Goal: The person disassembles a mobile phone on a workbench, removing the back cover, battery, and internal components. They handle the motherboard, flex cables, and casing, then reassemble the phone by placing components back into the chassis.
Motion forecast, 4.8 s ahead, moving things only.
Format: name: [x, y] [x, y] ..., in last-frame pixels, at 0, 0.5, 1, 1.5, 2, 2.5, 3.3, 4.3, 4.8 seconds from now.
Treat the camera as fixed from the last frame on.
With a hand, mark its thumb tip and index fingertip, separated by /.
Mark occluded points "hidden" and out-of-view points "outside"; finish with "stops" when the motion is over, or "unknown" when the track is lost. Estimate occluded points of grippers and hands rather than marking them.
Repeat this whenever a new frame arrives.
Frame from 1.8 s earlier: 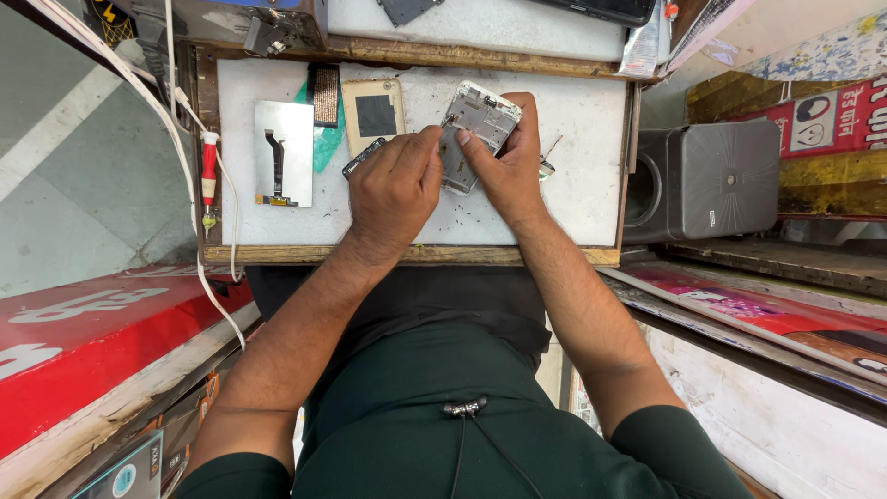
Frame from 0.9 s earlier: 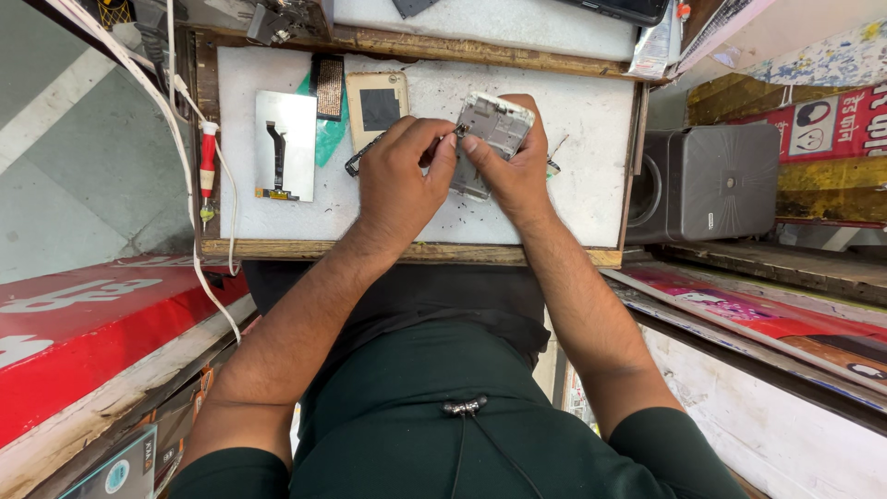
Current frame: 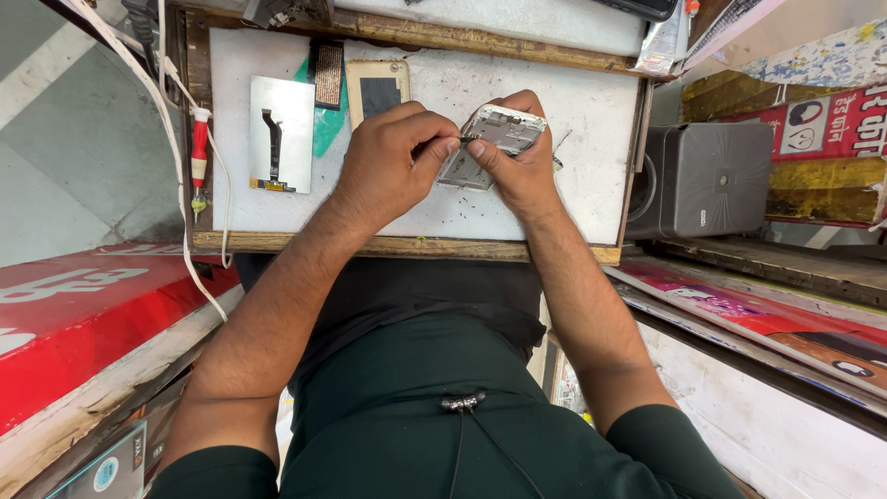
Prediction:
white and silver phone chassis: [491, 144] [492, 139] [498, 135] [499, 135] [495, 141] [494, 138] [500, 139] [487, 131] [511, 125]
small metal blade: [462, 137] hidden hidden hidden [464, 134] [457, 128] hidden [448, 121] hidden
left hand: [455, 142]/[454, 139] [448, 145]/[446, 130] [463, 141]/[455, 134] [464, 137]/[458, 129] [458, 136]/[455, 133] [448, 140]/[448, 128] [453, 143]/[460, 127] [433, 119]/[447, 112] [488, 167]/[479, 155]
right hand: [469, 140]/[495, 118] [473, 135]/[498, 113] [474, 133]/[500, 111] [475, 132]/[500, 112] [468, 138]/[496, 119] [469, 135]/[493, 116] [474, 140]/[493, 120] [493, 110]/[513, 58] [568, 76]/[522, 55]

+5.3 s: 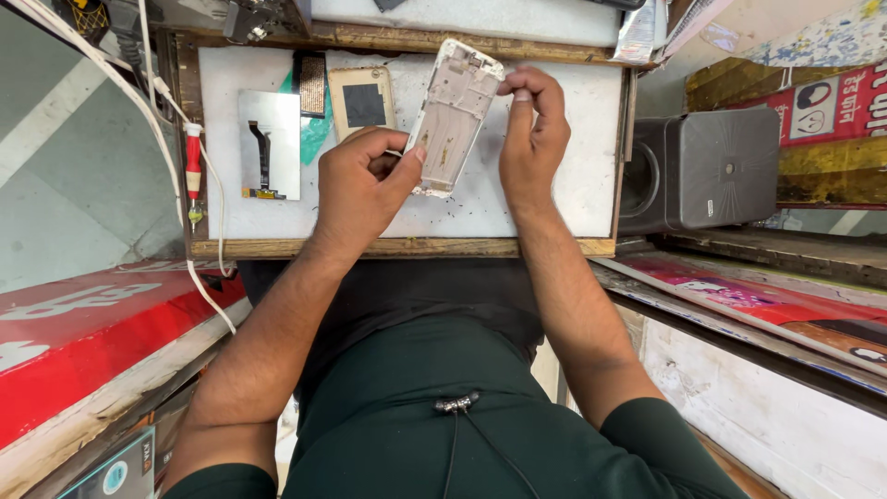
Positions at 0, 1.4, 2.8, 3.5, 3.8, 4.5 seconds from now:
white and silver phone chassis: [452, 116] [458, 150] [456, 157] stops
left hand: [419, 152]/[419, 150] [436, 114]/[435, 106] [444, 115]/[445, 108] [442, 90]/[437, 90] [436, 104]/[439, 85] [439, 113]/[439, 102]
right hand: [523, 86]/[510, 74] [475, 112]/[487, 74] [455, 122]/[463, 91] stops

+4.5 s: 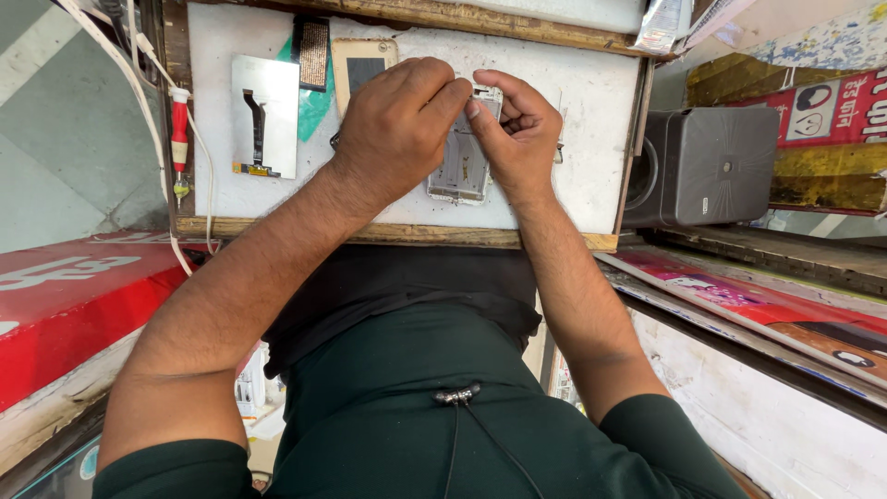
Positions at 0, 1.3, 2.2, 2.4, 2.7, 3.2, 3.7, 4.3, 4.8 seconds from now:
white and silver phone chassis: [463, 144] [457, 143] [466, 146] [465, 145] [474, 128] [402, 128] [476, 20] [477, 21] [506, 45]
small metal blade: hidden hidden [460, 91] [456, 109] [443, 140] [387, 109] [415, 125] [380, 66] [421, 76]
left hand: [459, 98]/[461, 86] [464, 81]/[457, 85] [449, 91]/[452, 83] [446, 111]/[446, 101] [443, 144]/[445, 132] [384, 112]/[386, 105] [409, 123]/[412, 111] [377, 79]/[377, 64] [415, 80]/[410, 67]
right hand: [470, 104]/[477, 73] [466, 111]/[493, 88] [490, 114]/[506, 105] [491, 111]/[508, 104] [517, 84]/[536, 87] [461, 121]/[457, 71] [478, 97]/[485, 49] [428, 92]/[423, 63] [451, 81]/[451, 66]

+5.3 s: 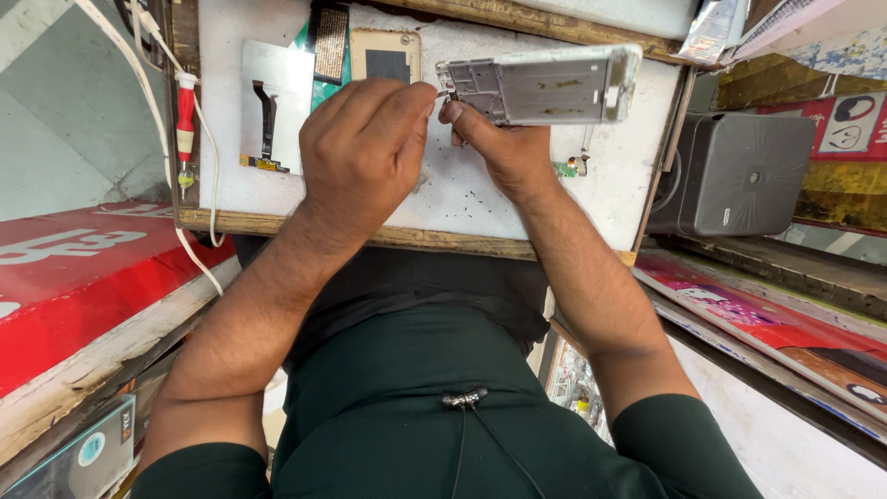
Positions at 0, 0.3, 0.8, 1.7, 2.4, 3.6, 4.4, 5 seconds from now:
white and silver phone chassis: [538, 87] [508, 37] [488, 31] [485, 33] [485, 31] [526, 205] [444, 338] [448, 344]
left hand: [427, 99]/[425, 88] [429, 90]/[426, 77] [429, 90]/[422, 77] [431, 98]/[427, 98] [429, 94]/[426, 87] [460, 263]/[458, 250] [409, 300]/[419, 280] [432, 317]/[439, 296]
right hand: [454, 110]/[458, 90] [452, 108]/[460, 83] [452, 104]/[479, 46] [452, 108]/[481, 49] [453, 100]/[482, 44] [566, 174]/[558, 150] [455, 315]/[444, 292] [458, 323]/[446, 298]

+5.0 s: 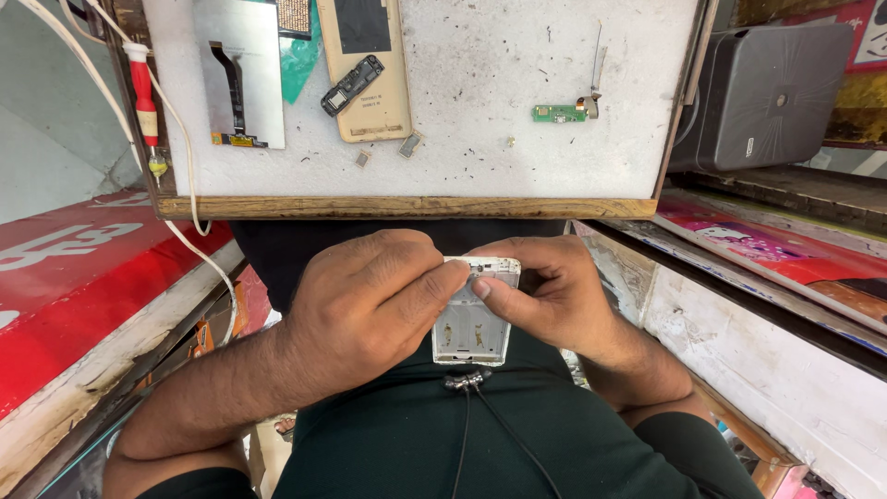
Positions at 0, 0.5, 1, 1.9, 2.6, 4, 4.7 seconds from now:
white and silver phone chassis: [473, 310] [476, 316] [473, 321] [470, 327] [457, 341] [437, 337] [423, 336]
left hand: [455, 285]/[462, 262] [464, 293]/[474, 264] [460, 291]/[462, 267] [459, 295]/[457, 280] [452, 304]/[449, 289] [448, 301]/[440, 289] [413, 276]/[408, 266]
right hand: [481, 287]/[467, 262] [483, 290]/[468, 266] [477, 294]/[461, 271] [476, 294]/[461, 270] [467, 316]/[455, 290] [458, 310]/[472, 303] [469, 301]/[480, 294]

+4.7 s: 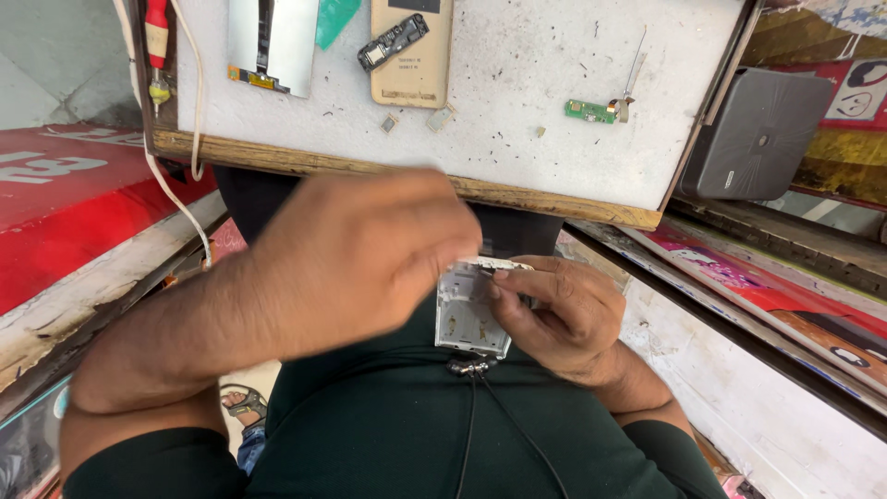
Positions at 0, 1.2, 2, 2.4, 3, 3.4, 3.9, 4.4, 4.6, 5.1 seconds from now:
white and silver phone chassis: [475, 305] [492, 295] [562, 68] stops
tiny dark phone component: hidden hidden hidden [526, 207] [526, 224] [532, 224] [528, 214] [518, 216] [520, 206] [523, 209]
left hand: [458, 245]/[453, 234] [484, 262]/[491, 245] [493, 193]/[510, 187] [520, 220]/[524, 188] [519, 235]/[529, 209] [521, 230]/[531, 217] [526, 222]/[525, 201] [504, 210]/[511, 214] [506, 214]/[509, 211] [511, 219]/[519, 198]
right hand: [493, 281]/[508, 275] [500, 271]/[519, 256] [590, 40]/outside [523, 217]/[528, 181] [531, 226]/[532, 207] [535, 222]/[532, 208] [538, 219]/[533, 205] [519, 215]/[524, 199] [524, 209]/[527, 197] [531, 210]/[529, 196]

